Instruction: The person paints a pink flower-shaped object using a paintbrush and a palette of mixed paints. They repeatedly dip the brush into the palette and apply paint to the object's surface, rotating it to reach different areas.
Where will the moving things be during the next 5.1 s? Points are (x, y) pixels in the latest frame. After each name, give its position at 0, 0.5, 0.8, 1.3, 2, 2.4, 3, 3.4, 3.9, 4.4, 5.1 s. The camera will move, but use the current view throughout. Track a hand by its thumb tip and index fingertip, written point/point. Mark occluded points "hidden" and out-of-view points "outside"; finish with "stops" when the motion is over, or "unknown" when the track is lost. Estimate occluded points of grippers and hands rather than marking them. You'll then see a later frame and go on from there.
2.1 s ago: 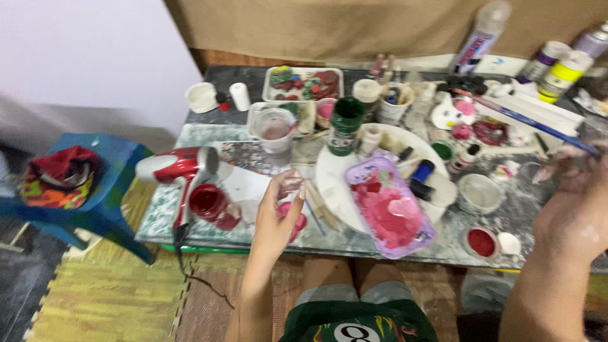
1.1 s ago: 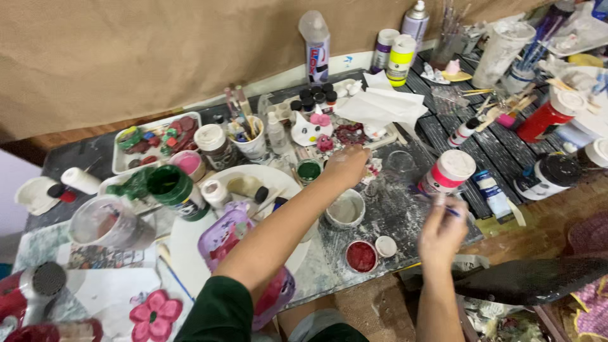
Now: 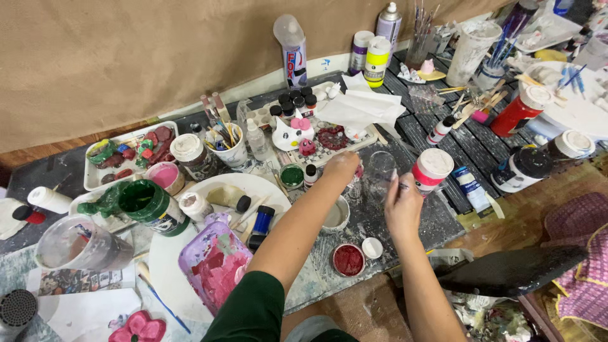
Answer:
pink flower-shaped object: (137, 332) (137, 332) (137, 332) (137, 332) (137, 332) (137, 332) (137, 332) (145, 339) (142, 336) (232, 318) (233, 311)
long blue paintbrush: (401, 184) (383, 185) (378, 184) (388, 188) (402, 189) (420, 220) (319, 292) (184, 339) (280, 315) (293, 308) outside
left hand: (347, 169)/(351, 163) (348, 170)/(351, 164) (350, 165)/(350, 163) (348, 164)/(356, 150) (354, 170)/(360, 151) (345, 156)/(339, 140) outside/(103, 323) outside outside outside/(158, 333) outside/(200, 307)
right hand: (395, 179)/(397, 187) (380, 183)/(384, 185) (381, 186)/(385, 186) (387, 190)/(386, 184) (404, 183)/(402, 193) (457, 235)/(451, 233) (332, 298)/(331, 295) outside/(186, 333) (275, 309)/(266, 304) (280, 312)/(292, 322) (271, 336)/(274, 341)

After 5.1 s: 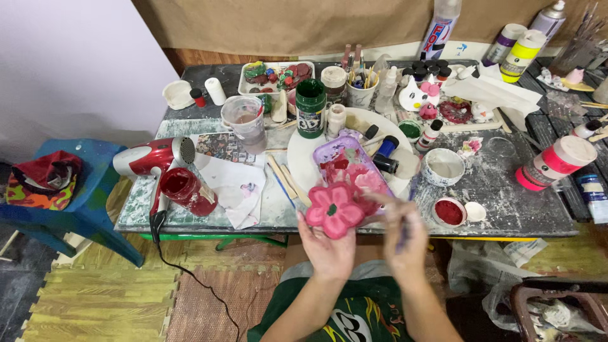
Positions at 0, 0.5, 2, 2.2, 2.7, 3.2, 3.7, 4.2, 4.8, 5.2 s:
pink flower-shaped object: (333, 210) (311, 203) (315, 202) stops
long blue paintbrush: (401, 226) (441, 203) (418, 195) (412, 195) (417, 198) (421, 195) (415, 190) (405, 193) (435, 186) (399, 199)
left hand: (298, 214)/(319, 191) (280, 207)/(297, 182) (285, 205)/(302, 179) stops
right hand: (396, 208)/(392, 218) (435, 200)/(431, 195) (410, 190)/(414, 191) (412, 193)/(415, 193) (415, 191)/(418, 189) (408, 187)/(413, 186) (404, 187)/(408, 185) (401, 193)/(403, 186) (444, 177)/(445, 188) (399, 198)/(403, 193)

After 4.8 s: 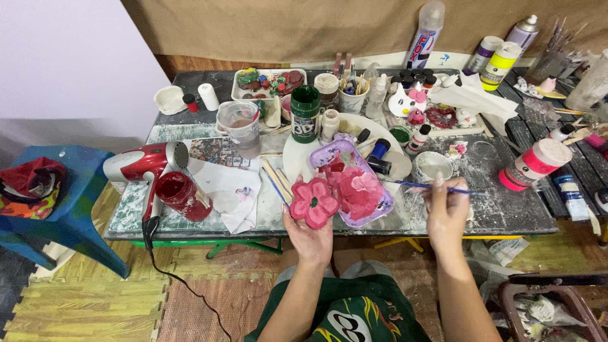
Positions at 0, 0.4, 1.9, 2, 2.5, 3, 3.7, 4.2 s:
pink flower-shaped object: (313, 202) (314, 202) (337, 213) stops
long blue paintbrush: (427, 186) (394, 199) (397, 256) (405, 262) (400, 259) (399, 254) (405, 254) (409, 258)
left hand: (284, 205)/(300, 181) (284, 205)/(300, 180) (301, 222)/(318, 187) (301, 222)/(318, 187) (301, 222)/(318, 187) (299, 219)/(318, 185) stops
right hand: (436, 177)/(437, 188) (395, 198)/(398, 193) (396, 251)/(406, 254) (399, 252)/(406, 252) (398, 251)/(395, 251) (397, 250)/(399, 248) (400, 248)/(402, 246) (400, 246)/(406, 244)

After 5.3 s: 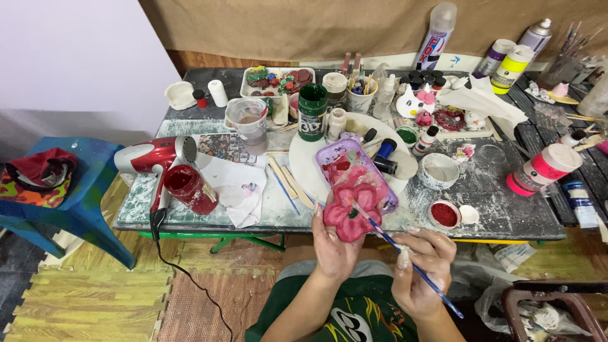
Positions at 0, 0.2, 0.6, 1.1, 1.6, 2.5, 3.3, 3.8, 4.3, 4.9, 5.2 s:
pink flower-shaped object: (352, 212) (352, 212) (353, 212) (352, 211) (353, 212) (352, 213) (354, 215) (360, 223) stops
long blue paintbrush: (407, 258) (413, 264) (404, 254) (411, 257) (411, 255) (414, 262) (427, 267) (451, 243) (435, 247) stops
left hand: (317, 208)/(342, 189) (318, 208)/(342, 189) (317, 206)/(344, 187) (317, 205)/(344, 185) (319, 205)/(347, 187) (318, 205)/(348, 188) (316, 202)/(352, 188) (331, 207)/(361, 198) stops
right hand: (400, 250)/(410, 254) (403, 251)/(406, 251) (399, 249)/(407, 249) (403, 247)/(411, 249) (400, 246)/(405, 247) (401, 248)/(401, 250) (416, 257)/(425, 259) (444, 237)/(455, 234) (422, 240)/(434, 237) (418, 239)/(428, 240) (420, 238)/(427, 237)

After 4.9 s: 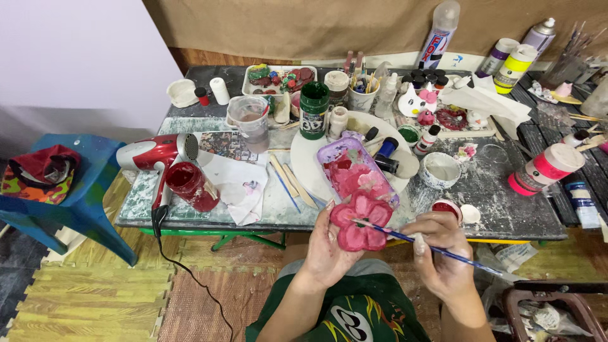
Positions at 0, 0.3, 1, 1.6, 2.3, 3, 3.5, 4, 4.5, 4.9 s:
pink flower-shaped object: (361, 221) (360, 222) (358, 218) (348, 208) stops
long blue paintbrush: (435, 249) (436, 249) (462, 246) (426, 279) (425, 278) (455, 266) (428, 261) (431, 264) (439, 263) (410, 280)
left hand: (330, 207)/(359, 197) (330, 206)/(360, 197) (327, 203)/(359, 194) (314, 206)/(338, 188) (311, 208)/(335, 189) (308, 202)/(333, 185) (309, 206)/(338, 186) (311, 204)/(338, 185) (311, 205)/(338, 185) (310, 209)/(337, 189)
right hand: (419, 238)/(428, 239) (420, 238)/(427, 237) (454, 232)/(465, 237) (412, 266)/(407, 268) (403, 262)/(398, 267) (456, 255)/(470, 260) (422, 248)/(422, 253) (419, 251)/(419, 258) (430, 250)/(442, 255) (395, 263)/(413, 265)

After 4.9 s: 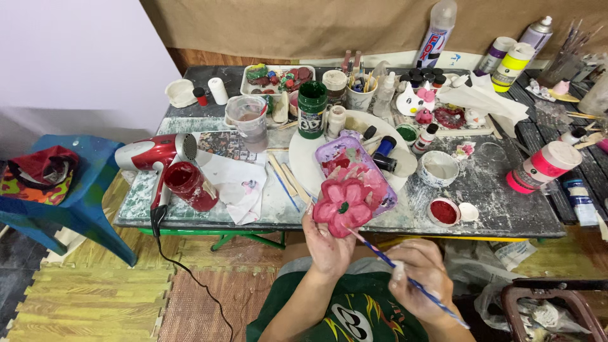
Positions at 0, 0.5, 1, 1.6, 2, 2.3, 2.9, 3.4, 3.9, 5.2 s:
pink flower-shaped object: (343, 206) (342, 206) (341, 205) (347, 209) (348, 210) (350, 213) (354, 217) (355, 218) stops
long blue paintbrush: (409, 278) (414, 278) (400, 273) (399, 256) (416, 261) (451, 241) (443, 227) (448, 232) (443, 237) (431, 236)
left hand: (309, 208)/(335, 188) (308, 207)/(334, 187) (306, 207)/(329, 190) (313, 208)/(339, 188) (315, 208)/(341, 191) (317, 202)/(349, 190) (323, 201)/(356, 192) stops
right hand: (394, 262)/(412, 263) (392, 263)/(397, 265) (390, 261)/(406, 261) (387, 246)/(403, 244) (399, 245)/(415, 243) (438, 238)/(457, 233) (426, 229)/(438, 221) (424, 233)/(439, 223) (420, 235)/(432, 226) (413, 239)/(420, 228)

